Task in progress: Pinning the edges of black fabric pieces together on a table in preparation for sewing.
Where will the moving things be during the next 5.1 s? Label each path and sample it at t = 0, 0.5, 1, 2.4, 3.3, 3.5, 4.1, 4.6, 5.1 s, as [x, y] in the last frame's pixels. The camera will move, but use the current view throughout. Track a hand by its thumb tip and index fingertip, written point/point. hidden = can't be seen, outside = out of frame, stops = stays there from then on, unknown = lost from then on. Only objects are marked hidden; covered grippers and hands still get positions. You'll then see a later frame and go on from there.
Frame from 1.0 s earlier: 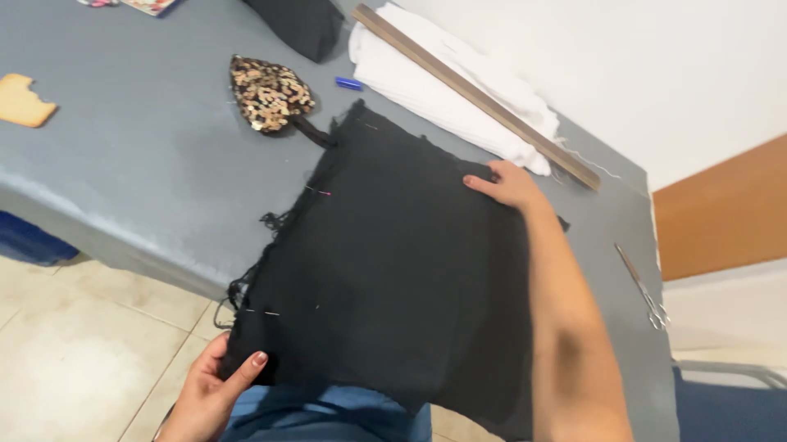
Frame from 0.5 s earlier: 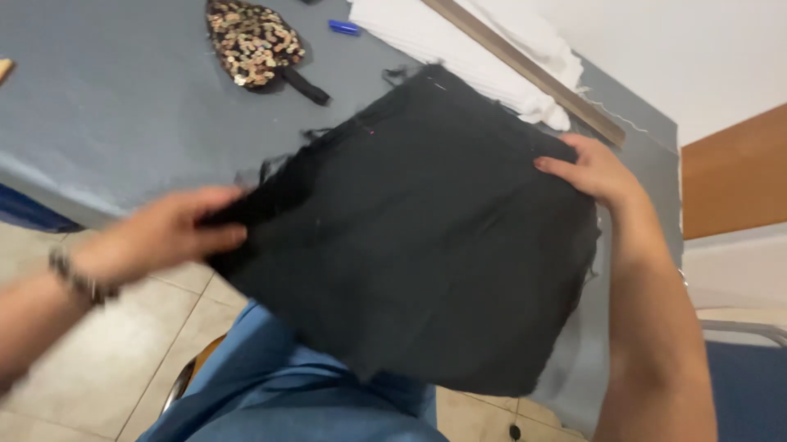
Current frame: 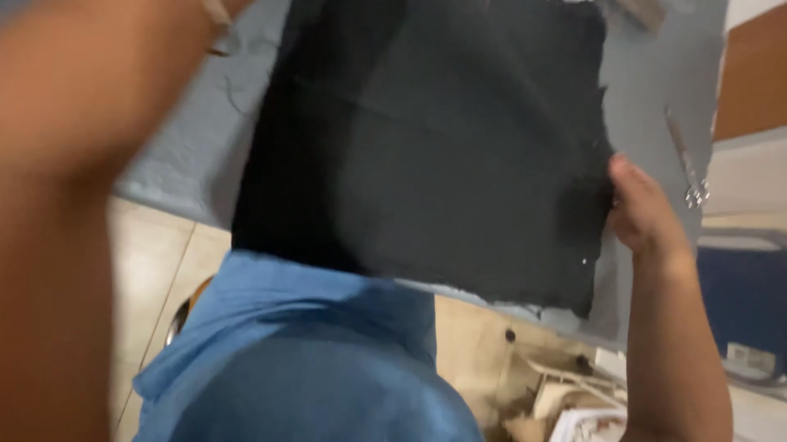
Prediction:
large pinned black fabric panel: [430, 135] [429, 166] [378, 179] [384, 163] [378, 134] [380, 137] [382, 145] [371, 150] [371, 151]
left hand: [173, 62]/[194, 37] [237, 246]/[278, 231] [144, 321]/[190, 287] [322, 36]/outside outside outside outside outside outside
right hand: [620, 157]/[597, 165] [593, 284]/[587, 282] [532, 362]/[541, 365] [347, 16]/outside outside outside outside outside outside

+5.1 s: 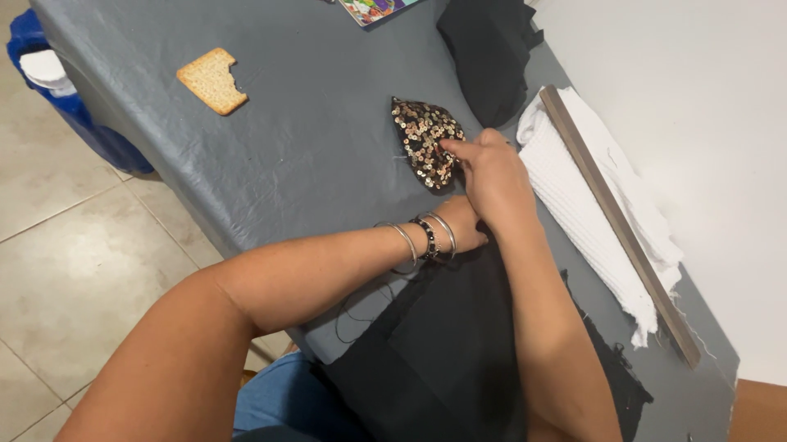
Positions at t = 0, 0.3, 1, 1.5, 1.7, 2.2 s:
gold sequined heart pincushion: [429, 141] [430, 149] [485, 139] [426, 132] stops
small sewing pin: hidden hidden hidden [516, 196] [517, 211] [514, 283]
left hand: [487, 235]/[481, 221] [486, 236]/[478, 221] [482, 220]/[493, 199] [478, 218]/[492, 196] [478, 220]/[491, 199] [477, 223]/[497, 201]
right hand: [463, 161]/[446, 151] [470, 168]/[458, 153] [509, 192]/[506, 164] [522, 199]/[521, 193] [525, 208]/[528, 204] [515, 290]/[514, 287]

